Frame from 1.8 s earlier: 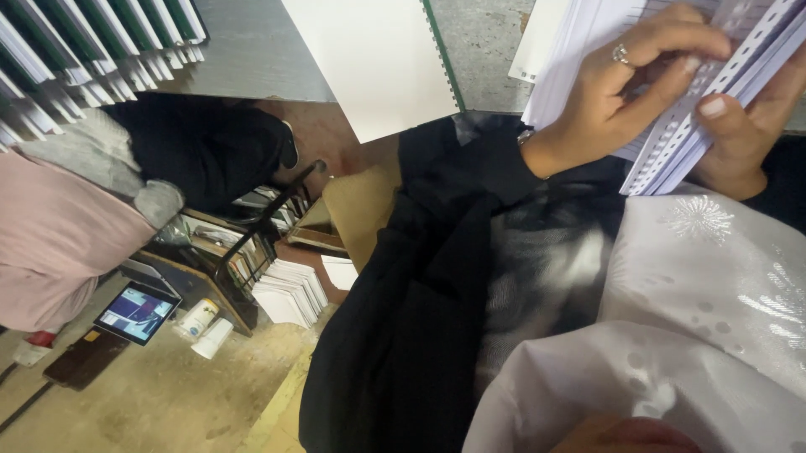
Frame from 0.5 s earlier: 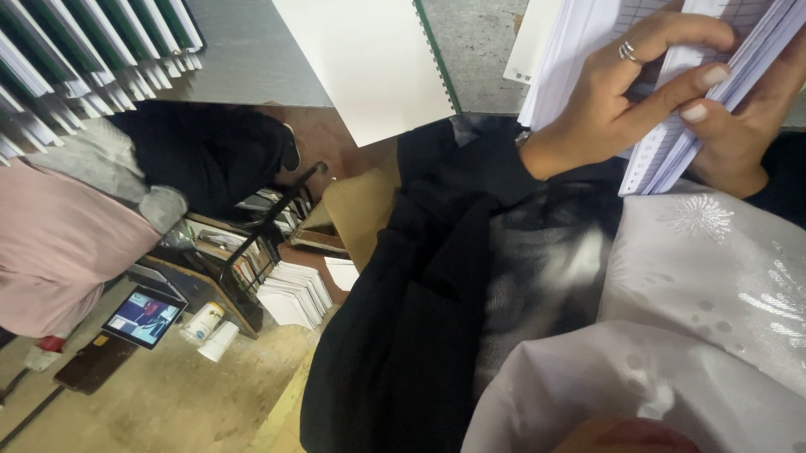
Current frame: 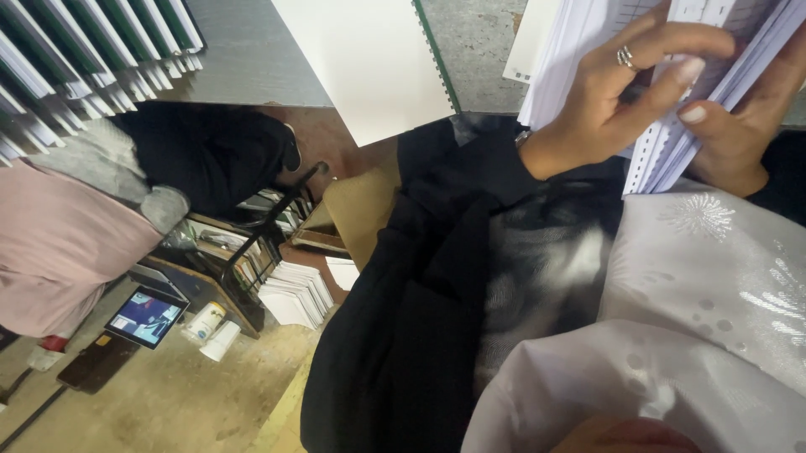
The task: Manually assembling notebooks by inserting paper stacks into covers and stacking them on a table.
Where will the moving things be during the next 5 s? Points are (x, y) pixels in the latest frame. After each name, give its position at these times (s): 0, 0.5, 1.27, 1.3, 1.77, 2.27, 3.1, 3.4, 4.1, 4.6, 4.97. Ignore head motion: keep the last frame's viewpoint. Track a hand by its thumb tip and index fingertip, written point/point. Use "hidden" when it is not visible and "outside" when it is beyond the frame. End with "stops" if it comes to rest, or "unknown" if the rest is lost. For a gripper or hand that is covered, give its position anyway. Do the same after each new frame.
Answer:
stack of punched pages: (611, 76) (612, 76) (607, 73) (607, 74) (611, 72) (663, 92) (647, 155) (689, 67) (734, 20) outside outside
small batch of lined sheets: hidden hidden hidden hidden hidden (785, 191) outside outside outside hidden hidden
white punched back cover: (528, 44) (528, 44) (528, 44) (528, 44) (528, 44) (528, 44) (528, 44) (528, 44) (528, 44) outside outside
left hand: (694, 66)/(726, 44) (709, 75)/(718, 31) (709, 78)/(720, 39) (708, 78)/(720, 39) (713, 70)/(725, 38) (678, 45)/(690, 39) (520, 57)/(540, 11) (504, 91)/(525, 103) (590, 119)/(579, 116) (627, 38)/outside (554, 43)/outside
right hand: (690, 102)/outside (690, 102)/outside (684, 103)/outside (683, 103)/outside (685, 86)/outside outside outside unknown

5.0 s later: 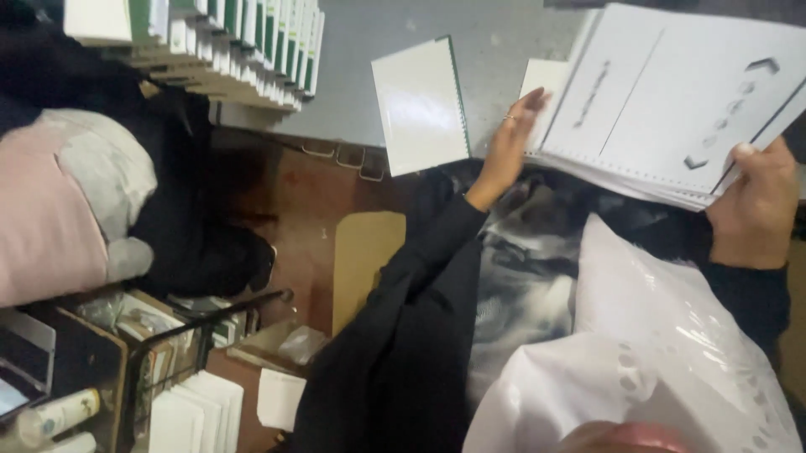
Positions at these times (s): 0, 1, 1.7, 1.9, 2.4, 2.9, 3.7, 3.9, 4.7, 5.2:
stack of punched pages: (667, 103) (639, 92) (616, 103) (614, 100) (616, 102) (616, 105) (606, 100) (612, 105) (613, 105) (595, 102)
white punched back cover: (542, 88) (599, 90) (599, 90) (599, 90) (599, 90) (599, 90) (599, 90) (599, 90) (599, 90) hidden
left hand: (530, 111)/(540, 90) (543, 113)/(534, 86) (541, 123)/(538, 85) (539, 119)/(534, 82) (529, 117)/(539, 97) (530, 123)/(535, 97) (526, 119)/(539, 104) (526, 118)/(538, 98) (517, 120)/(521, 102) (521, 123)/(518, 105)
right hand: (730, 148)/(740, 104) (657, 136)/(692, 97) (650, 141)/(675, 98) (651, 135)/(687, 93) (666, 136)/(669, 124) (666, 149)/(663, 138) (653, 134)/(684, 101) (672, 140)/(666, 128) (669, 143)/(671, 140) (653, 154)/(660, 133)

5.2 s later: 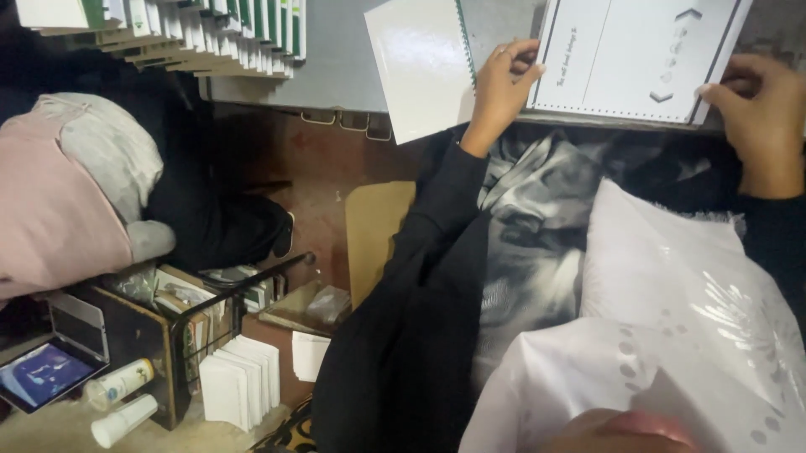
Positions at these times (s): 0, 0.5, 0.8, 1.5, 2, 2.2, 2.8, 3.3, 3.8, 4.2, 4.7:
green and white front cover: (422, 63) (422, 63) (422, 63) (422, 63) (422, 63) (423, 56) (485, 57) (625, 116) (626, 56) (637, 47) (639, 48)
stack of punched pages: (636, 50) (639, 57) (640, 59) (636, 59) (629, 56) (658, 57) (658, 57) (658, 57) hidden hidden hidden
left hand: (541, 68)/(538, 45) (541, 63)/(539, 47) (537, 64)/(538, 48) (536, 79)/(536, 64) (531, 96)/(521, 52) (459, 136)/(424, 64) (453, 110)/(470, 85) (449, 113)/(494, 71) (528, 87)/(513, 49) (540, 73)/(532, 37) (536, 80)/(523, 46)
right hand: (704, 91)/(714, 64) (702, 94)/(713, 68) (720, 85)/(719, 60) (719, 92)/(716, 72) (722, 86)/(738, 78) (748, 76)/(771, 40) (574, 166)/(572, 123) (714, 104)/(712, 69) (691, 98)/(736, 60) (704, 80)/(738, 35) (710, 90)/(760, 52)

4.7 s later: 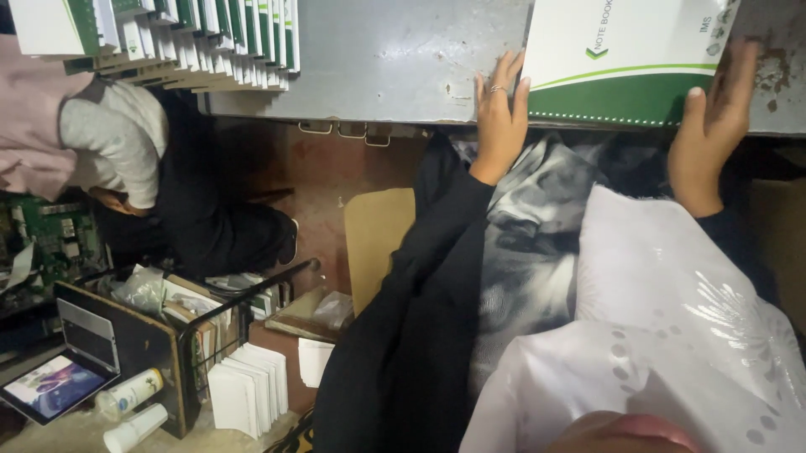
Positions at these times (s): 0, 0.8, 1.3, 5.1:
green and white front cover: (623, 53) (606, 116) (631, 105) hidden
left hand: (526, 84)/(511, 51) (495, 130)/(507, 131) (518, 128)/(512, 106) outside
right hand: (701, 89)/(749, 49) (685, 151)/(723, 138) (683, 133)/(704, 106) outside

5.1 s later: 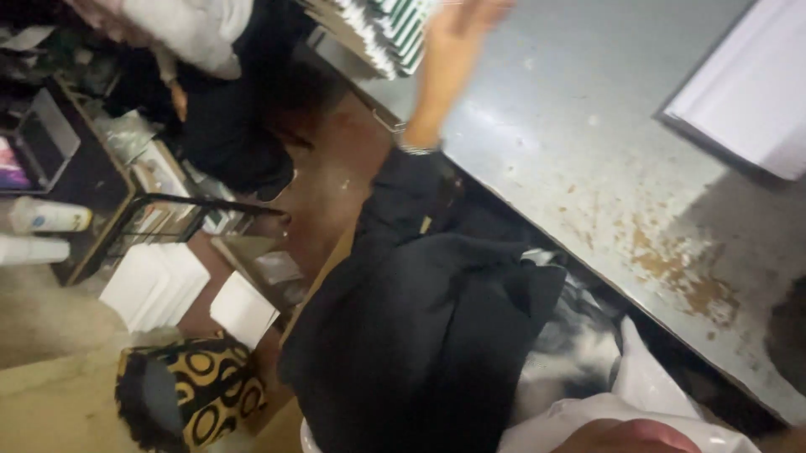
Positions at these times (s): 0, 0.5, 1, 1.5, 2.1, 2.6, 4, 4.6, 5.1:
green and white front cover: hidden hidden hidden (458, 49) (620, 219) (604, 219) (628, 237) (542, 163) (552, 162)
right hand: outside (684, 257)/(678, 242) (691, 252)/(681, 242) (680, 251)/(659, 227) (623, 274)/(647, 255) (640, 276)/(650, 260) (628, 276)/(651, 257) (598, 270)/(635, 251) (637, 307)/(707, 281)

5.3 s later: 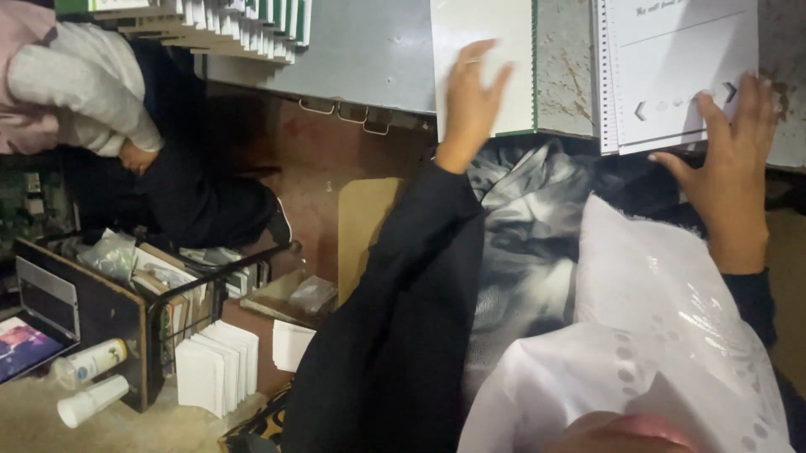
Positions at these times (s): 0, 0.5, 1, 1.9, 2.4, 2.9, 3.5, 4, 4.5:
stack of punched pages: (678, 65) (674, 73) (679, 86) (713, 106) (724, 82) (795, 120) (569, 109) (492, 73) (597, 99)
white punched back cover: hidden hidden hidden (637, 52) (640, 110) (646, 76) (676, 70) (664, 66) (746, 64)
left hand: (509, 64)/(498, 43) (639, 48)/outside (634, 69)/outside (575, 81)/(619, 18) (601, 109)/(608, 40) (626, 137)/(623, 61) (512, 103)/(530, 92) (412, 94)/(430, 68) (500, 96)/(528, 92)
right hand: (657, 159)/(700, 100) (708, 152)/(683, 167) (697, 150)/(661, 166) (725, 178)/(743, 185) (761, 164)/(770, 143) (765, 170)/(789, 137) (738, 104)/(686, 104) (620, 149)/(615, 104) (766, 91)/(677, 62)

